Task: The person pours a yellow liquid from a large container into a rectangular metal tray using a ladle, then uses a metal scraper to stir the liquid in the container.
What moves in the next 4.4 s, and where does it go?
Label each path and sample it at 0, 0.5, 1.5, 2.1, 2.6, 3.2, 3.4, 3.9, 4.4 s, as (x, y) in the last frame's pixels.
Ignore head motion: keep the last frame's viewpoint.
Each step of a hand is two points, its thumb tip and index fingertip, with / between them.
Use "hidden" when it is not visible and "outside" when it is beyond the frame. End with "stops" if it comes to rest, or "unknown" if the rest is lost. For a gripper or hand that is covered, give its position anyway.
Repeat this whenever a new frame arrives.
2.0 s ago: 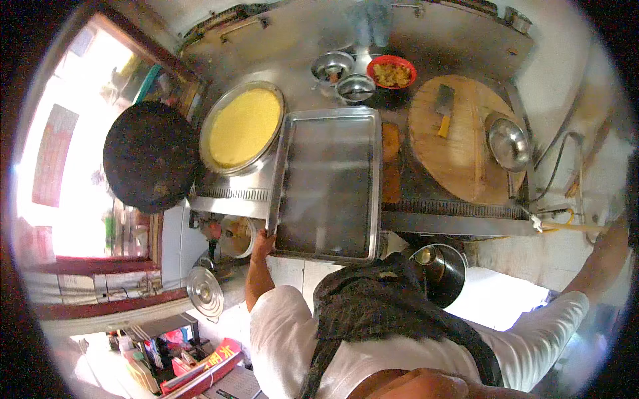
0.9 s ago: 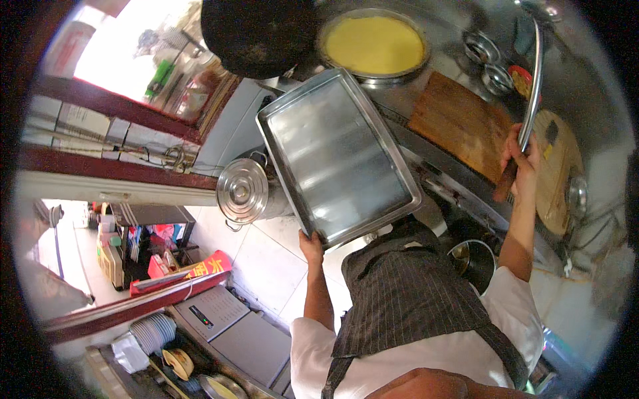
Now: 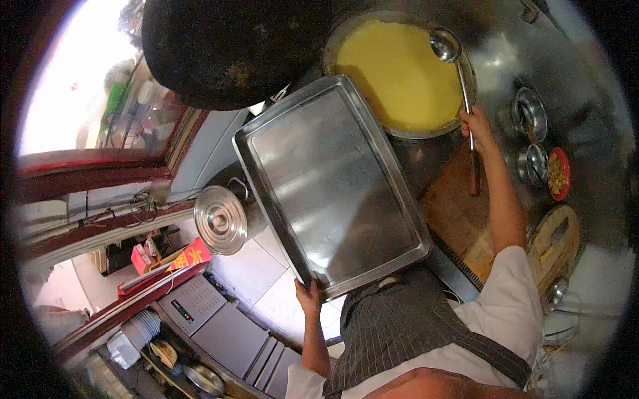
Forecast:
rectangular metal tray: (332, 188) (333, 182) (342, 170) (340, 165) (341, 174) (349, 161) (341, 167) (343, 171) (348, 161)
long metal ladle with wooden handle: (466, 105) (409, 89) (392, 107) (408, 91) (376, 94) (429, 102) (409, 96) (375, 97) (462, 94)
left hand: (312, 281)/(306, 277) (317, 282)/(311, 279) (332, 261)/(324, 256) (334, 263)/(326, 257) (340, 258)/(327, 251) (338, 261)/(328, 254) (338, 262)/(327, 256) (342, 257)/(329, 249) (338, 262)/(329, 256)
right hand: (463, 107)/(462, 112) (408, 88)/(409, 94) (411, 132)/(413, 147) (413, 109)/(416, 124) (382, 140)/(390, 145) (428, 96)/(430, 107) (413, 111)/(416, 127) (379, 136)/(389, 146) (447, 91)/(450, 99)

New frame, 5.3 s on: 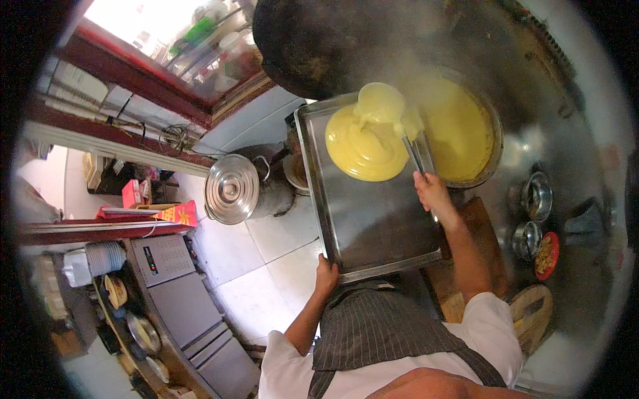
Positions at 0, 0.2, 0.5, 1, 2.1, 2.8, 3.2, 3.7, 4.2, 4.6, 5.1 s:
long metal ladle with wooden handle: (412, 155) (465, 131) (456, 156) (418, 166) (453, 159) (466, 135) (454, 155) (422, 170) (462, 135) (449, 151) (430, 156)
left hand: (335, 263)/(326, 255) (332, 267)/(321, 258) (332, 267)/(325, 258) (337, 262)/(330, 255) (344, 262)/(334, 254) (307, 285)/(306, 285) (310, 309)/(311, 309) (320, 271)/(319, 268) (306, 300)/(304, 299) (312, 310)/(311, 309) (320, 275)/(321, 274)
right hand: (422, 170)/(424, 184) (470, 150)/(468, 163) (457, 156)/(454, 164) (422, 185)/(430, 192) (448, 174)/(449, 187) (469, 151)/(466, 167) (453, 155)/(452, 164) (424, 192)/(430, 200) (463, 149)/(462, 163) (449, 151)/(449, 161) (428, 178)/(434, 186)

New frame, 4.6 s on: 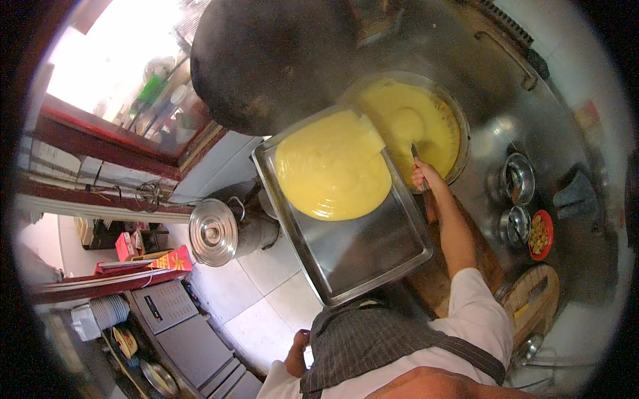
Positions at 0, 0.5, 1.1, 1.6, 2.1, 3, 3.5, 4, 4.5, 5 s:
rectangular metal tray: (342, 205) (342, 205) (342, 205) (342, 205) (342, 205) (342, 205) (342, 205) (355, 196) (354, 192) (349, 225)
long metal ladle with wooden handle: (416, 158) (391, 170) (462, 150) (410, 166) (379, 175) (418, 161) (367, 185) (327, 233) (311, 239) (289, 254)
left hand: (310, 334)/(310, 333) (312, 300)/(313, 298) (301, 321)/(302, 320) (300, 303)/(302, 302) (310, 316)/(308, 314) (292, 312)/(294, 313) (313, 260)/(315, 254) (329, 269)/(331, 254) (309, 265)/(308, 263) (273, 280)/(272, 276)
right hand: (416, 158)/(418, 168) (392, 193)/(401, 199) (445, 158)/(446, 166) (408, 183)/(413, 197) (381, 196)/(389, 207) (418, 177)/(420, 193) (363, 209)/(369, 219) (420, 229)/(425, 224) (402, 262)/(410, 264) (348, 305)/(350, 307)

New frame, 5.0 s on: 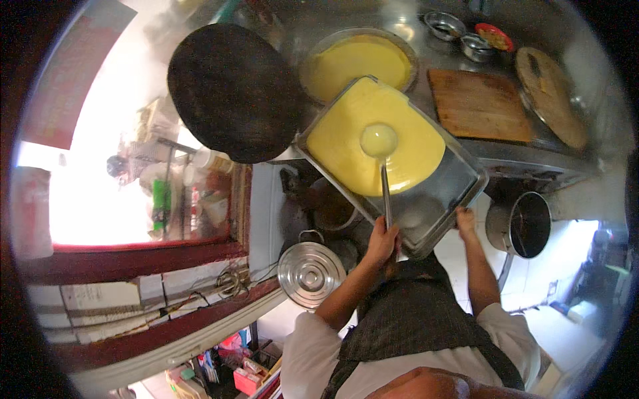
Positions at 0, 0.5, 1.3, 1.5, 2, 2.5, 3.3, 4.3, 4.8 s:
rectangular metal tray: (393, 165) (389, 168) (380, 167) (378, 166) (381, 167) (380, 166) (381, 182) (382, 173) (384, 169)
long metal ladle with wooden handle: (385, 195) (378, 213) (357, 203) (351, 206) (355, 226) (369, 254) (323, 281) (355, 195) (352, 158)
left hand: (396, 226)/(393, 226) (382, 242)/(380, 244) (361, 241)/(361, 238) (354, 244)/(354, 240) (345, 266)/(346, 260) (348, 284)/(351, 270) (310, 314)/(313, 299) (364, 220)/(364, 224) (359, 181)/(360, 189)
right hand: (456, 206)/(458, 209) (422, 243)/(420, 247) (375, 255)/(385, 261) (376, 258)/(381, 261) (378, 251)/(383, 247) (380, 252)/(379, 248) (379, 253)/(382, 247) (381, 253)/(384, 246) (385, 254)/(384, 255)

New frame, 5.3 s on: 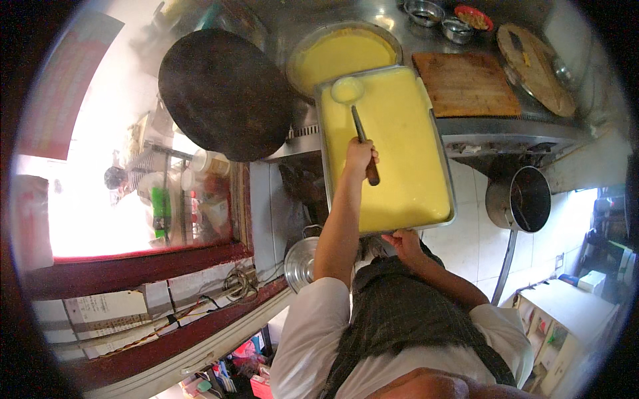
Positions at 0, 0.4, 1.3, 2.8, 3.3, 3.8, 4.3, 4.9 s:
rectangular metal tray: (384, 152) (387, 147) (381, 125) (385, 119) (382, 114) (382, 112) (378, 119) (384, 122)
long metal ladle with wooden handle: (359, 128) (386, 127) (385, 107) (401, 102) (373, 119) (378, 98) (375, 147) (391, 229)
left hand: (372, 145)/(372, 148) (392, 145)/(389, 143) (391, 126)/(390, 127) (401, 123)/(399, 122) (378, 146)/(374, 140) (380, 120)/(374, 111) (392, 174)/(380, 159) (396, 259)/(381, 244)
right hand: (391, 236)/(392, 234) (389, 235)/(389, 234) (394, 206)/(390, 187) (472, 190)/(479, 189) (407, 196)/(404, 191) (408, 188)/(404, 187) stops

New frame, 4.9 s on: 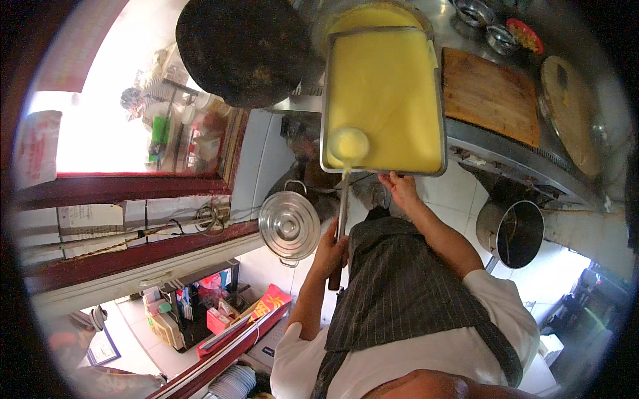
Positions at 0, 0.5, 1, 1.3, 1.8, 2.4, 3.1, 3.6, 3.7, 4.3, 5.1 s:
rectangular metal tray: (384, 102) (398, 106) (418, 106) (443, 105) (447, 98) (458, 78) (458, 78) (444, 109) (445, 119) (419, 102) (415, 101)
long metal ladle with wooden handle: (342, 207) (389, 174) (356, 63) (335, 19) (352, 51) (372, 45) stops
metal scraper with wooden handle: (475, 15) (475, 15) (475, 15) (475, 15) (475, 15) (475, 9) (487, 5) (431, 21) (411, 25) (380, 38) (371, 34)
left hand: (349, 237)/(342, 218) (374, 202)/(373, 181) (355, 102)/(347, 80) (333, 72)/(329, 52) (348, 78)/(342, 73) (340, 113)/(333, 106) (391, 46)/(389, 43) (428, 47)/(430, 54) (405, 49)/(409, 55) (378, 53)/(382, 59) (365, 45)/(369, 49)
right hand: (391, 171)/(389, 167) (410, 173)/(410, 170) (478, 157)/(477, 156) (527, 152)/(526, 153) (522, 131)/(525, 131) (476, 24)/(481, 25) (482, 37)/(487, 39) (534, 140)/(534, 137) (532, 157)/(532, 156) (503, 128)/(503, 130) (499, 124)/(500, 124)

